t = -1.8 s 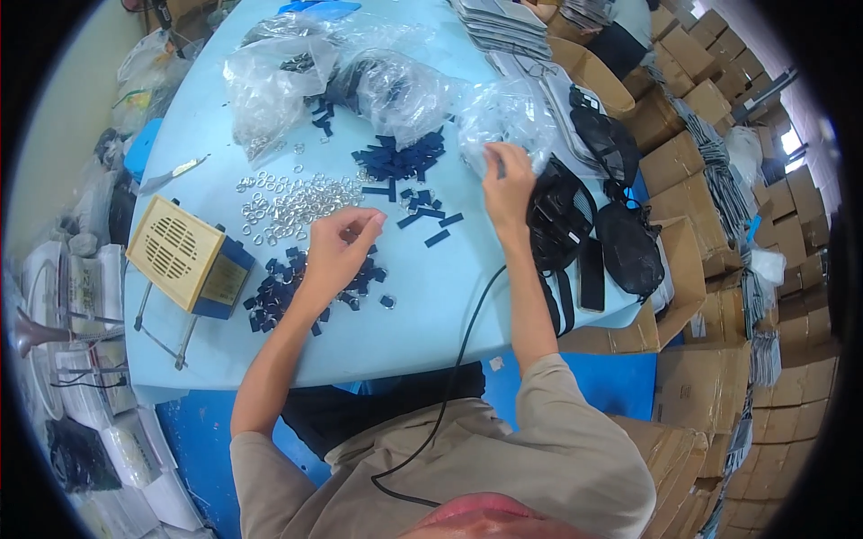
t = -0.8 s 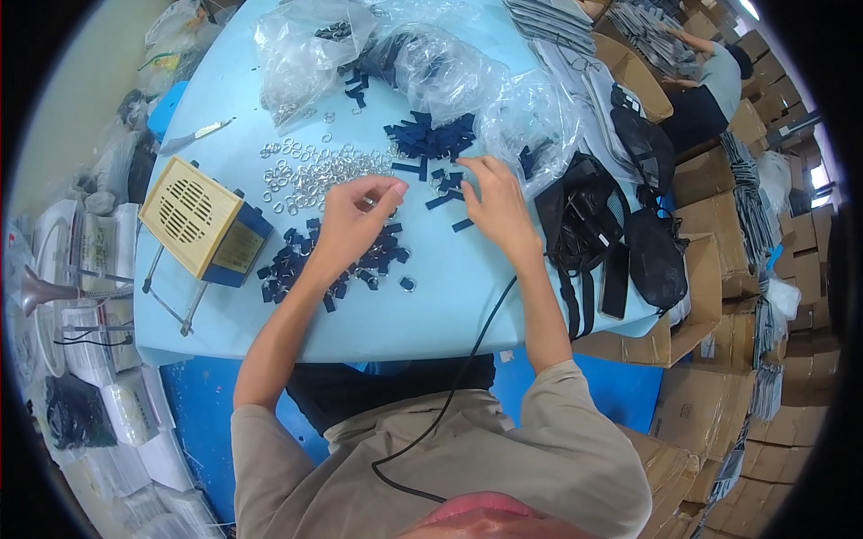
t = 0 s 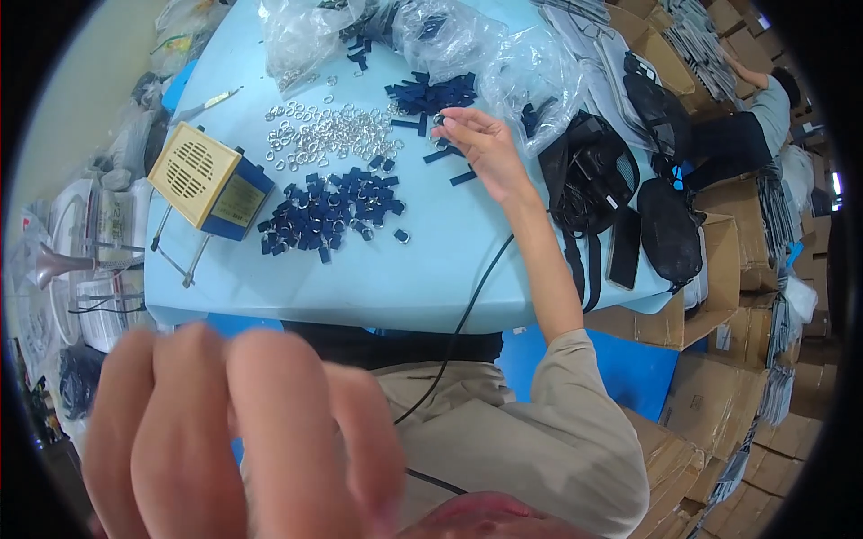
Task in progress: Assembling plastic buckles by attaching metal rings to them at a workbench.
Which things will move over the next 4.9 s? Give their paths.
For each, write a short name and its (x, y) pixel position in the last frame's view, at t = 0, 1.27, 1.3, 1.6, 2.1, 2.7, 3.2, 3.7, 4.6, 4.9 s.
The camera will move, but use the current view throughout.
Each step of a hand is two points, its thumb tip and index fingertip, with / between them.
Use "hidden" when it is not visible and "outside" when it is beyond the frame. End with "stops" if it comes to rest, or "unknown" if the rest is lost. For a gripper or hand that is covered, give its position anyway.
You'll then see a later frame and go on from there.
navy tab with metal ring: (440, 120) (419, 139) stops
left hand: (127, 400)/(164, 404) (409, 134)/(418, 125) (408, 133)/(418, 124) (411, 135)/(417, 126) (407, 141)/(412, 129) (409, 138)/(413, 130) (404, 136)/(414, 142) (411, 146)/(417, 138) stops
right hand: (447, 123)/(441, 115) (429, 145)/(428, 139) (429, 146)/(428, 139) (426, 145)/(427, 141) (426, 145)/(431, 141) (423, 147)/(430, 141) (425, 149)/(429, 145) (428, 147)/(426, 143) (425, 141)/(427, 128) (426, 146)/(428, 139)

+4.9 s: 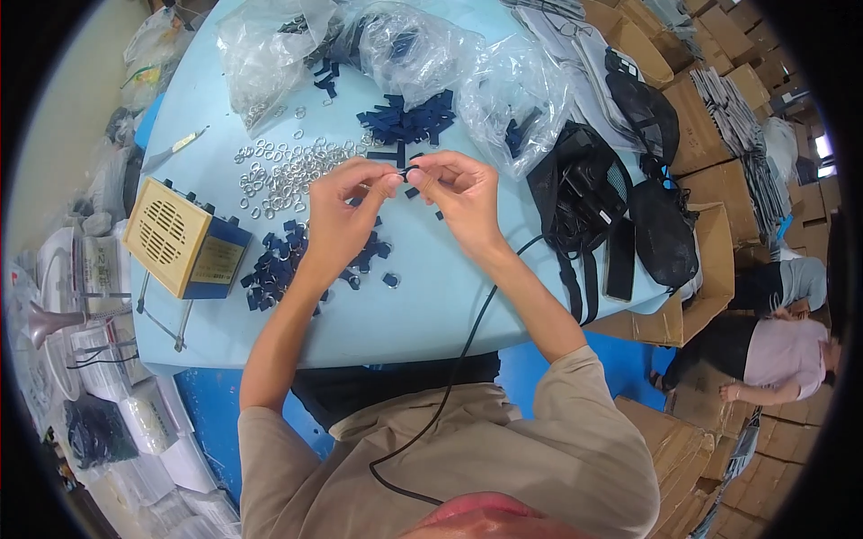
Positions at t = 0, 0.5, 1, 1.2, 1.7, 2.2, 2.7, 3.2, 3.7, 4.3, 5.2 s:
navy tab with metal ring: (405, 172) (406, 175) (402, 174) (400, 171) (400, 184) (404, 182) (408, 180) (403, 183) (251, 324) (163, 324) (171, 322)
left hand: (395, 178)/(399, 175) (397, 180)/(390, 174) (395, 181)/(399, 172) (396, 178)/(396, 175) (394, 182)/(399, 188) (396, 184)/(398, 182) (396, 192)/(393, 179) (394, 192)/(393, 182) (250, 339)/(248, 328) (158, 330)/(157, 327) (165, 322)/(164, 325)
right hand: (408, 176)/(410, 168) (410, 173)/(415, 170) (409, 178)/(406, 168) (407, 177)/(405, 166) (409, 185)/(408, 174) (409, 176)/(405, 176) (413, 183)/(409, 175) (404, 189)/(406, 180) (436, 158)/(420, 167) (426, 155)/(412, 168) (418, 160)/(405, 172)

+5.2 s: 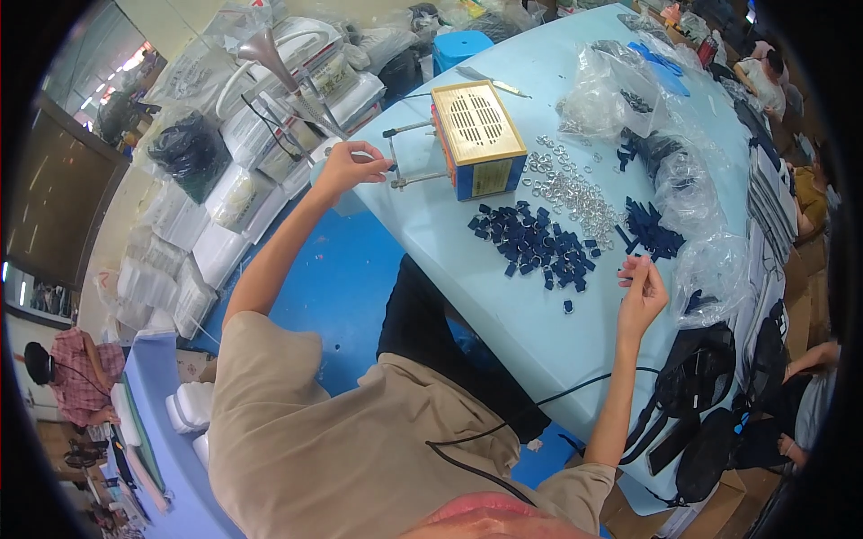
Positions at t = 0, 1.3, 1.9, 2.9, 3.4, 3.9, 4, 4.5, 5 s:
navy tab with metal ring: (391, 167) (494, 227) (571, 271) (403, 165) (484, 252) (531, 310) (533, 311) (523, 307) (515, 308)
left hand: (388, 162)/(382, 163) (484, 222)/(476, 214) (558, 270)/(565, 258) (398, 171)/(397, 166) (478, 256)/(485, 243) (520, 308)/(534, 297) (521, 313)/(533, 301) (518, 314)/(525, 296) (508, 314)/(515, 298)
right hand: (644, 258)/(628, 257) (597, 277)/(600, 269) (578, 281)/(583, 273) (586, 279)/(584, 278) (559, 287)/(565, 271) (541, 312)/(547, 304) (544, 311)/(549, 305) (534, 319)/(546, 303) (524, 320)/(530, 309)

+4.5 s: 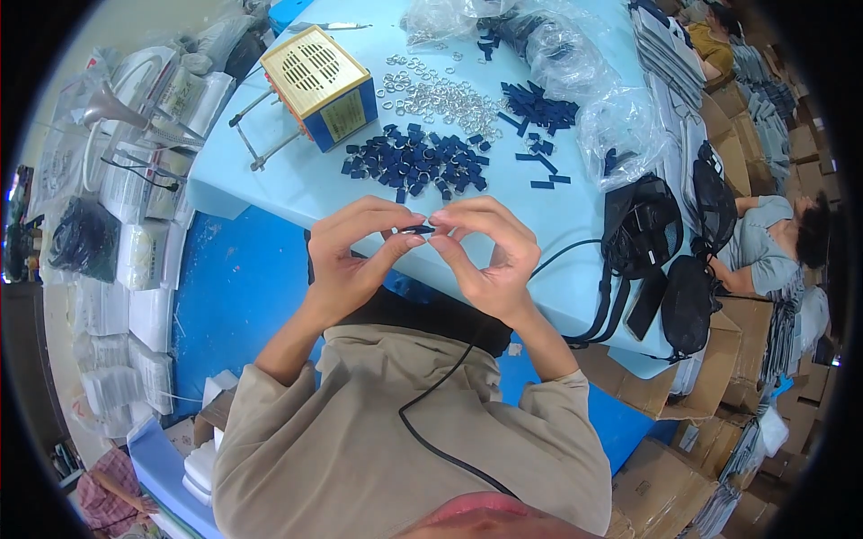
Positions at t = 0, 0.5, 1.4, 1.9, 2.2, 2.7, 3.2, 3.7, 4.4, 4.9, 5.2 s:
navy tab with metal ring: (418, 230) (411, 236) (405, 249) (401, 245) (380, 236) (233, 176) (247, 152) stops
left hand: (417, 240)/(415, 218) (408, 243)/(406, 225) (398, 251)/(402, 234) (386, 244)/(398, 233) (372, 236)/(379, 223) (231, 189)/(228, 178) (245, 161)/(244, 152) stops
right hand: (436, 238)/(439, 217) (425, 244)/(427, 230) (421, 258)/(419, 243) (415, 247)/(412, 238) (398, 238)/(393, 226) (452, 162)/(447, 159) (458, 161)/(454, 157) unknown

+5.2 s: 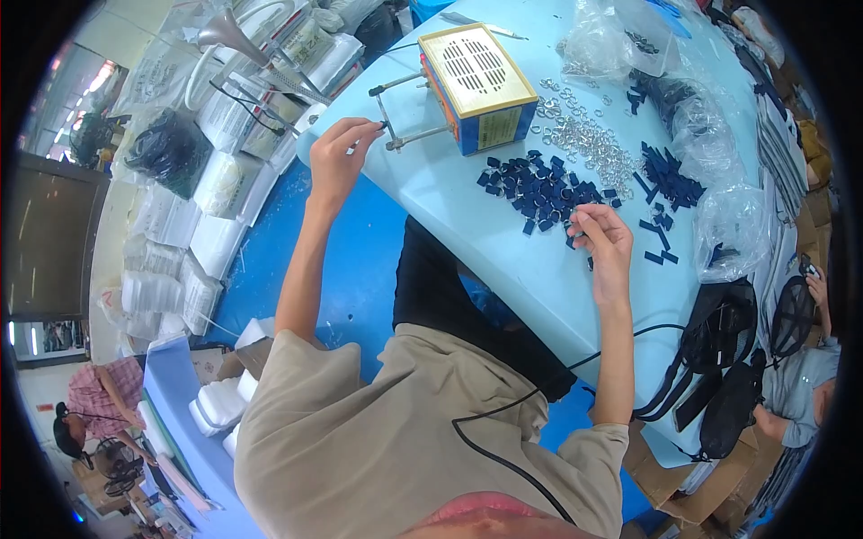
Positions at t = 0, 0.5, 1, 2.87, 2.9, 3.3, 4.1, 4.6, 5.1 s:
navy tab with metal ring: (383, 124) (379, 125) (422, 166) (585, 241) (587, 240) (610, 229) hidden hidden hidden
left hand: (374, 132)/(379, 124) (370, 133)/(375, 124) (419, 175)/(417, 161) (570, 249)/(575, 238) (575, 248)/(579, 237) (603, 234)/(607, 225) (730, 231)/(733, 215) (635, 209)/(641, 205) (657, 218)/(661, 206)

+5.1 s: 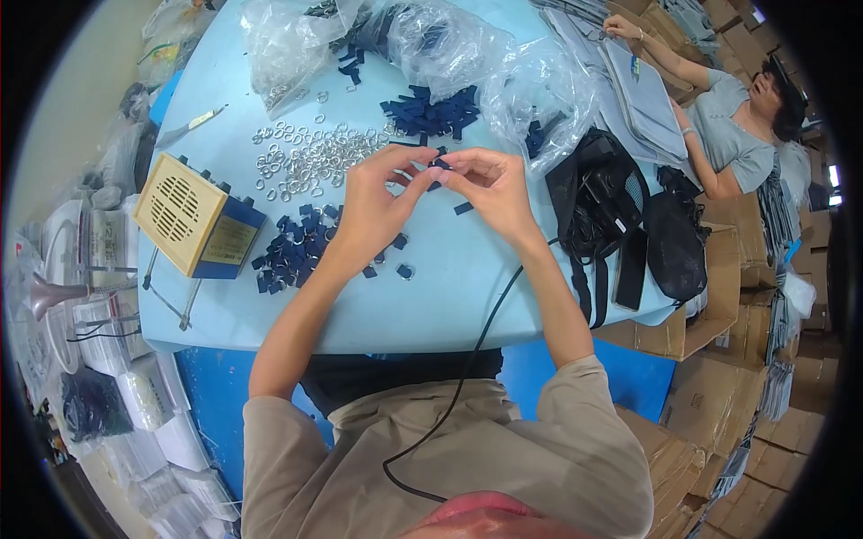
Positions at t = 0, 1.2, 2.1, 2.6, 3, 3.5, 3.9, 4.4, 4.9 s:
navy tab with metal ring: (440, 164) (432, 172) (432, 171) (425, 177) (431, 174) (424, 145) (559, 100) hidden hidden
navy tab with metal ring: hidden hidden hidden hidden hidden hidden hidden (459, 149) (442, 157)
left hand: (435, 174)/(432, 156) (422, 175)/(423, 170) (425, 176)/(427, 174) (420, 174)/(420, 178) (422, 173)/(426, 178) (419, 149)/(419, 142) (551, 121)/(550, 103) (555, 479)/(539, 509) (454, 183)/(441, 174)
right hand: (439, 176)/(441, 163) (438, 176)/(435, 177) (440, 176)/(436, 178) (433, 184)/(429, 178) (436, 178)/(430, 178) (437, 174)/(428, 167) (444, 162)/(443, 152) (465, 146)/(465, 137) (455, 164)/(451, 154)

